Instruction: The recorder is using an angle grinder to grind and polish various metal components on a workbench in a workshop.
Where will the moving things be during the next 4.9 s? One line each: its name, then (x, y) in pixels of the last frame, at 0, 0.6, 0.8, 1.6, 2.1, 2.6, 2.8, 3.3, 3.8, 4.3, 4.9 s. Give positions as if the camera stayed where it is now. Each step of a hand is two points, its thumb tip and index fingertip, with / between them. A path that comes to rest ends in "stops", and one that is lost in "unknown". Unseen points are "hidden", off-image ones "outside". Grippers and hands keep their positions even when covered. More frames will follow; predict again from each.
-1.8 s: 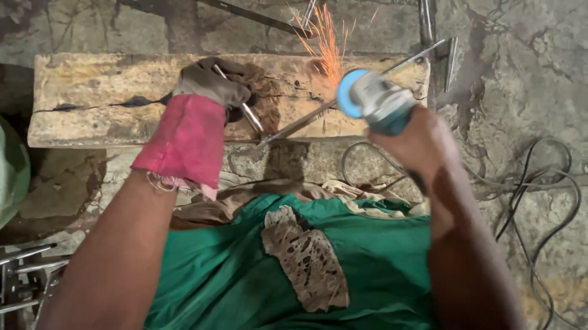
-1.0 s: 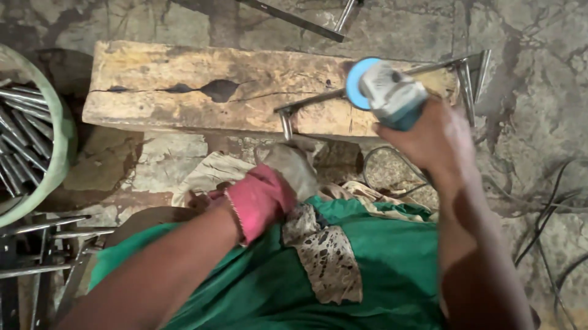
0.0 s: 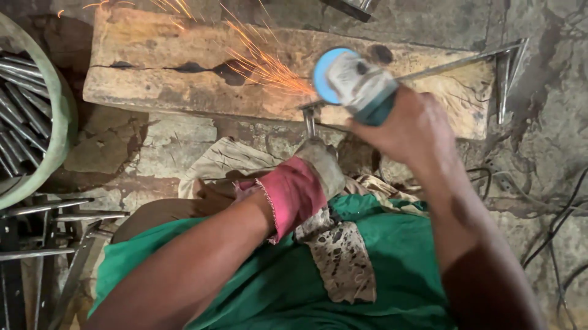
angle grinder with blue disc: (369, 93) (356, 109) (412, 96) (459, 101) (555, 76) (558, 75) (509, 81) (364, 111) (412, 91) (376, 88) (369, 105)
flat steel bar with two welded rods: (409, 77) (405, 82) (359, 95) (386, 95) (384, 95) (376, 98) (374, 95) (398, 82) (364, 84) (411, 63) (420, 69)
left hand: (326, 186)/(323, 186) (326, 186)/(323, 187) (326, 185)/(322, 186) (312, 204)/(309, 200) (315, 208)/(316, 205) (286, 195)/(292, 195) (293, 200)/(300, 200) (311, 206)/(325, 205) (301, 127)/(316, 108) (318, 143)/(321, 128) (316, 142)/(317, 130)
right hand: (354, 125)/(389, 104) (347, 137)/(382, 115) (389, 124)/(420, 112) (433, 127)/(457, 116) (519, 95)/(545, 98) (519, 94)/(551, 104) (479, 105)/(520, 101) (361, 139)/(393, 116) (394, 122)/(425, 112) (361, 120)/(395, 115) (354, 134)/(390, 120)

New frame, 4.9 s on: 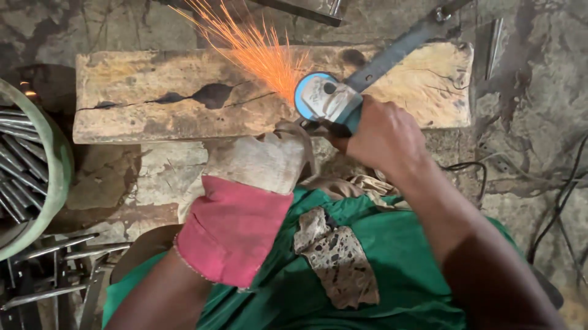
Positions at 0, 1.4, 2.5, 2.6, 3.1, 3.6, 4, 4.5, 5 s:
angle grinder with blue disc: (342, 107) (351, 126) (392, 70) (409, 62) (343, 99) (379, 90) (394, 84) (415, 93) (457, 86)
flat steel bar with two welded rods: (377, 68) (372, 72) (342, 90) (352, 86) (369, 76) (334, 102) (314, 92) (298, 85) (271, 86)
left hand: (288, 155)/(288, 143) (299, 153)/(293, 136) (309, 134)/(305, 142) (310, 136)/(304, 144) (306, 136)/(307, 138) (291, 128)/(283, 142) (234, 114)/(225, 135) (198, 91)/(198, 112) (244, 69)/(232, 50)
right hand: (331, 139)/(367, 119) (350, 157)/(377, 133) (378, 100)/(410, 91) (383, 92)/(418, 83) (330, 130)/(366, 113) (366, 116)/(398, 110) (373, 115)/(409, 105) (398, 119)/(433, 113) (433, 113)/(461, 109)

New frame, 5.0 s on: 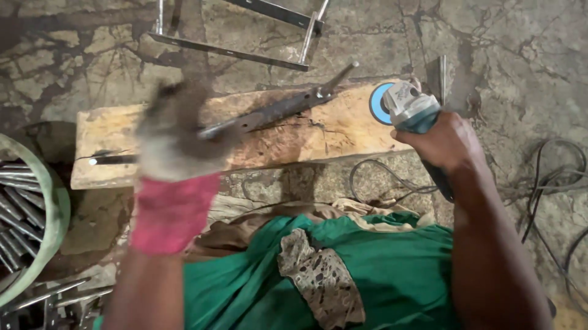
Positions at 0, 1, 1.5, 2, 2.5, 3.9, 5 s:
angle grinder with blue disc: (413, 112) (385, 120) (385, 120) (382, 115) (386, 114) (373, 142) (384, 118)
flat steel bar with two welded rods: (248, 122) (280, 140) (277, 137) (278, 135) (280, 134) (262, 134) (259, 134)
left hand: (224, 110)/(214, 95) (275, 150)/(266, 120) (257, 183)/(246, 180) (283, 143)/(268, 105) (266, 171)/(255, 166) (276, 149)/(263, 104) (273, 148)/(263, 102)
right hand: (396, 136)/(421, 131) (370, 146)/(400, 135) (370, 144)/(399, 135) (368, 139)/(397, 130) (370, 138)/(400, 131) (363, 168)/(388, 149) (368, 141)/(396, 127)

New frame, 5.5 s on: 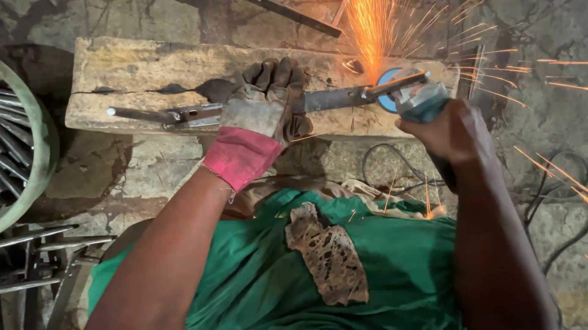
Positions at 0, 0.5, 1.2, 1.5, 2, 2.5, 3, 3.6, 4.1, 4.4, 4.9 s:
angle grinder with blue disc: (423, 103) (422, 94) (425, 96) (425, 94) (425, 112) (399, 123) (426, 106) (423, 97) (383, 114) (400, 122) (427, 96)
left hand: (290, 135)/(282, 109) (302, 118)/(301, 69) (302, 118)/(301, 72) (302, 115)/(301, 70) (304, 117)/(301, 71) (297, 109)/(300, 72) (302, 117)/(303, 68) (287, 131)/(283, 107) (292, 104)/(300, 67) (300, 109)/(302, 70) (305, 116)/(304, 65)
right hand: (401, 124)/(428, 116) (401, 117)/(428, 110) (404, 118)/(434, 113) (403, 116)/(434, 112) (407, 138)/(430, 125) (386, 151)/(410, 142) (407, 132)/(440, 126) (402, 123)/(433, 119) (371, 144)/(402, 131) (386, 150)/(413, 143) (408, 123)/(446, 115)

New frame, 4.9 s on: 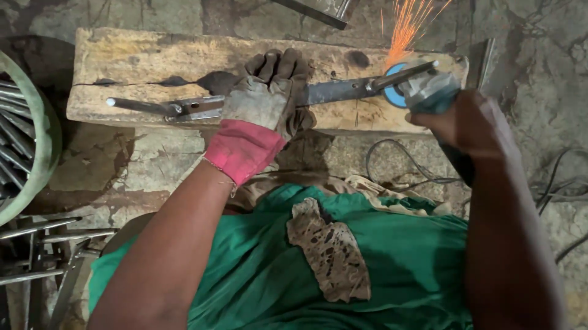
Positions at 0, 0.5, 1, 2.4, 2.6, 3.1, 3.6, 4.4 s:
angle grinder with blue disc: (430, 93) (428, 94) (413, 73) (432, 102) (463, 89) (503, 75) (520, 75) (415, 78)
flat steel bar with two welded rods: (294, 96) (292, 97) (291, 95) (293, 94) (293, 93) (303, 109) (443, 94) (445, 51)
left hand: (305, 115)/(303, 63) (302, 112)/(298, 62) (295, 108)/(299, 61) (301, 111)/(303, 65) (302, 110)/(310, 63) (450, 90)/(428, 82) (474, 168)/(438, 177) (336, 90)/(325, 88)
right hand: (410, 121)/(449, 113) (406, 120)/(439, 114) (396, 101)/(432, 98) (412, 133)/(437, 119) (437, 113)/(467, 111) (477, 88)/(504, 88) (488, 92)/(511, 92) (402, 108)/(431, 98)

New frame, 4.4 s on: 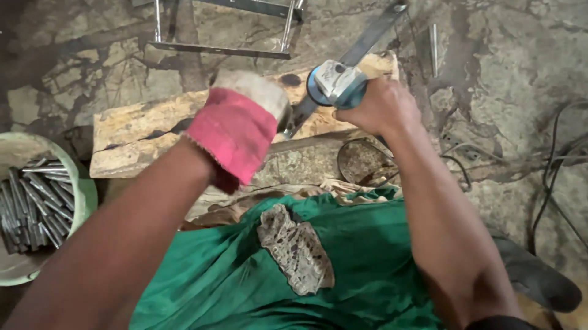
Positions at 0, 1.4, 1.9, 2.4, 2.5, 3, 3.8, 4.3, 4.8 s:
angle grinder with blue disc: (345, 88) (335, 95) (337, 94) (337, 92) (332, 99) (337, 103) (338, 103) (339, 108) (337, 108)
flat steel bar with two welded rods: (349, 60) (351, 61) (354, 61) (340, 58) (330, 64) (328, 66) (325, 69) hidden hidden
left hand: (264, 112)/(260, 113) (295, 89)/(297, 82) (291, 104)/(292, 98) (284, 113)/(283, 110) (284, 114)/(282, 106) (284, 115)/(282, 112) (292, 121)/(288, 113) (290, 121)/(287, 117) (292, 126)/(287, 117)
right hand: (339, 115)/(372, 102) (324, 120)/(363, 106) (325, 122)/(363, 110) (323, 122)/(360, 110) (321, 125)/(358, 113) (324, 131)/(359, 120) (325, 129)/(361, 118) (327, 135)/(364, 124) (327, 137)/(360, 126)

